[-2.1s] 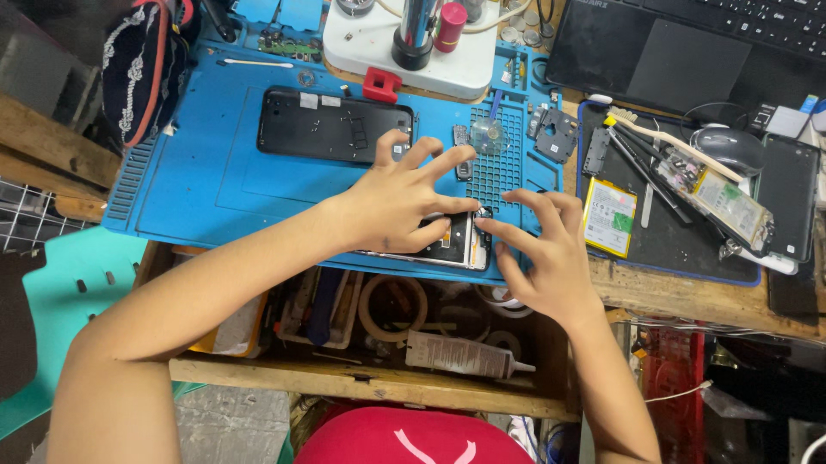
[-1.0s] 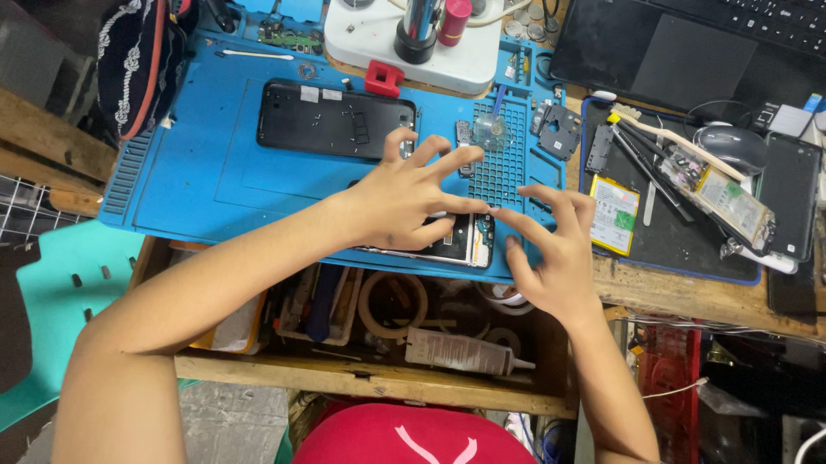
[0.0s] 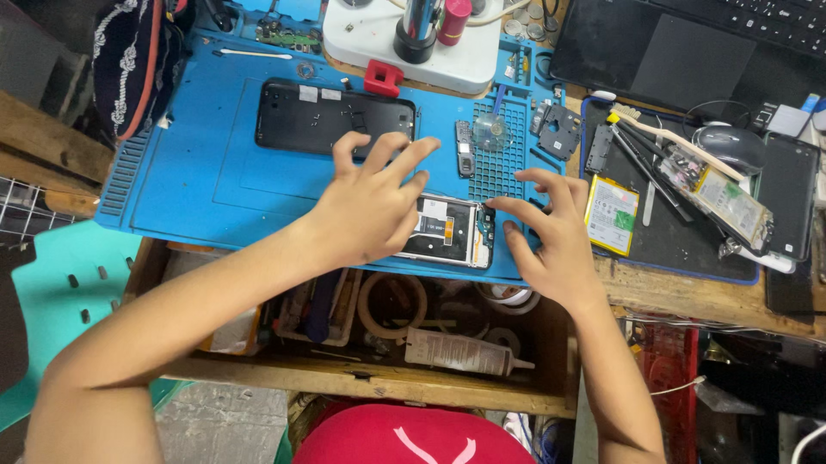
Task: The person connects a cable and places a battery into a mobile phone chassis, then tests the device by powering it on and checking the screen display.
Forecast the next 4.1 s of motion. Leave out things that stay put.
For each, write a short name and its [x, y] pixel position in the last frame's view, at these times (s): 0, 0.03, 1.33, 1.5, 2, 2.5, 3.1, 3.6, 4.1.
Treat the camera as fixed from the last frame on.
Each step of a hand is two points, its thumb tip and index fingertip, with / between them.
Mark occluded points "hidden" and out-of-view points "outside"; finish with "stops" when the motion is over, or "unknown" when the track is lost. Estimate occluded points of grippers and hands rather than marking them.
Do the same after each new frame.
left hand: [407, 214]/[412, 184] [406, 214]/[413, 185] [411, 250]/[415, 197] [414, 252]/[417, 198] [428, 267]/[433, 210] [435, 275]/[443, 217] [445, 283]/[446, 220] [453, 288]/[457, 223] [456, 286]/[463, 226]
right hand: [511, 229]/[493, 206] [511, 228]/[493, 206] [477, 232]/[457, 200] [469, 241]/[450, 204] [474, 243]/[458, 210] [472, 241]/[460, 207] [473, 241]/[465, 207] [483, 241]/[479, 209] [491, 238]/[489, 211]

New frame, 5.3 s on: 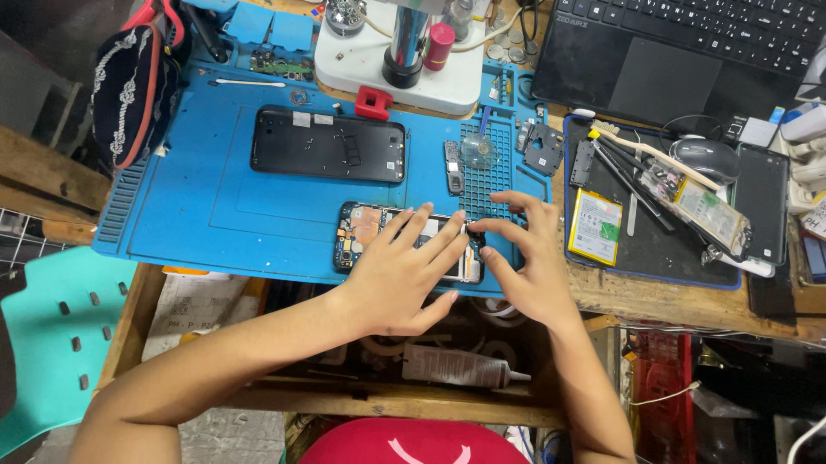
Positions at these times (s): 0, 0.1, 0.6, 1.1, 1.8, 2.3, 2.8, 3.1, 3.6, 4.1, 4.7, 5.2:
left hand: [451, 294]/[461, 233] [450, 292]/[467, 230] [449, 286]/[465, 233] [449, 291]/[463, 234] [441, 285]/[460, 230] [442, 280]/[461, 231] [442, 283]/[460, 231] [444, 283]/[460, 231] [447, 284]/[464, 230] [445, 285]/[464, 231] [444, 288]/[477, 223] [358, 266]/[373, 192]
right hand: [486, 255]/[475, 228] [490, 252]/[474, 226] [504, 240]/[480, 222] [502, 238]/[477, 225] [506, 238]/[474, 227] [504, 233]/[476, 227] [504, 236]/[476, 228] [503, 241]/[477, 229] [500, 244]/[475, 226] [508, 247]/[489, 225] [576, 231]/[615, 212] [576, 241]/[613, 202]

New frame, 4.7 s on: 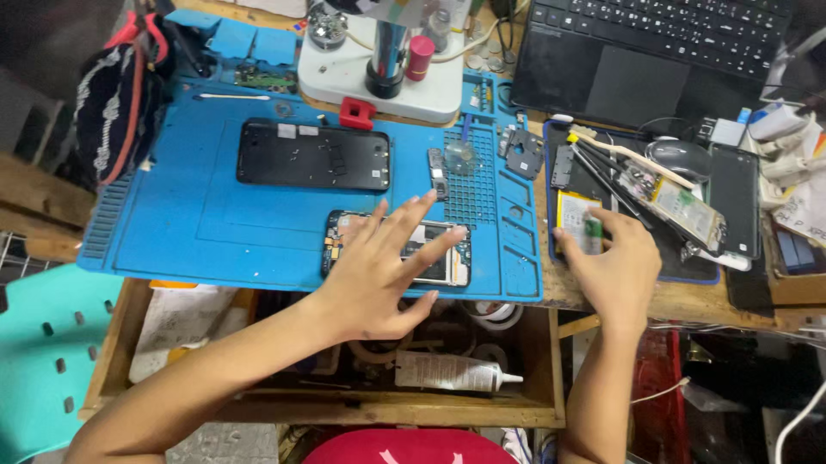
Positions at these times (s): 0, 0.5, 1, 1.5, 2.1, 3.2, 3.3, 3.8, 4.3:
white phone battery with yellow edges and green sticker: [580, 224] [576, 222] [577, 225] [539, 228] [415, 252] [403, 250] stops
left hand: [434, 292]/[463, 227] [348, 274]/[360, 200] [356, 285]/[369, 248] [346, 261]/[357, 215] [345, 256]/[355, 215] [356, 287]/[380, 245] [357, 286]/[379, 244] stops
right hand: [559, 232]/[595, 212] [559, 242]/[593, 203] [559, 241]/[596, 211] [535, 255]/[571, 190] [430, 285]/[424, 219] [422, 285]/[418, 227] [425, 288]/[417, 237] [423, 291]/[414, 254] [403, 266]/[381, 230]

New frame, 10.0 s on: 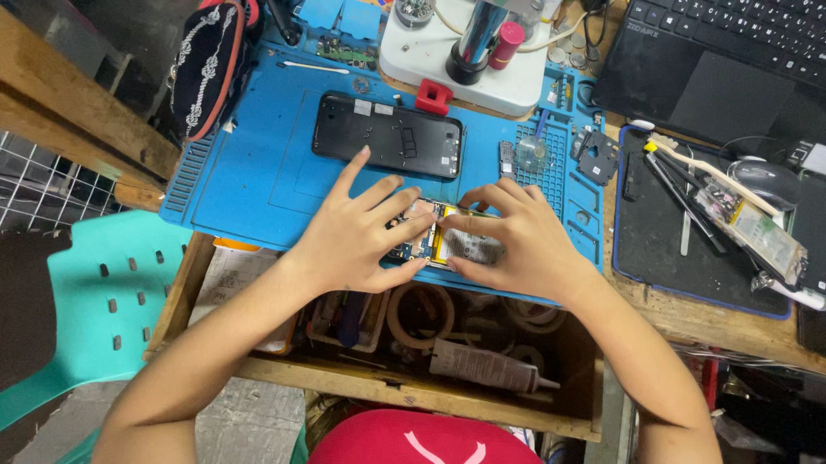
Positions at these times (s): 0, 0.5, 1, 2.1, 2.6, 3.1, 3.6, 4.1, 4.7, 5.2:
right hand: [458, 263]/[447, 227] [451, 249]/[446, 220] [451, 252]/[443, 224] [446, 255]/[444, 219] [448, 255]/[444, 217] [450, 254]/[442, 217] [447, 254]/[442, 217] [445, 250]/[443, 220] [446, 251]/[442, 223] [444, 214]/[440, 198]

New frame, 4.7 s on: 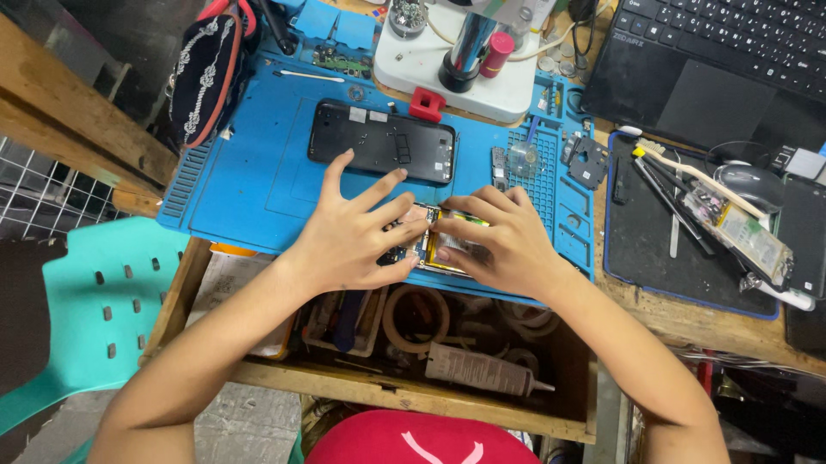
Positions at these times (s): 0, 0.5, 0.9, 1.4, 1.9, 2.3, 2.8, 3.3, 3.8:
left hand: [415, 257]/[420, 220] [412, 248]/[419, 221] [412, 268]/[422, 177] [415, 267]/[420, 218] stops
right hand: [442, 254]/[437, 226] [439, 217]/[435, 202] stops

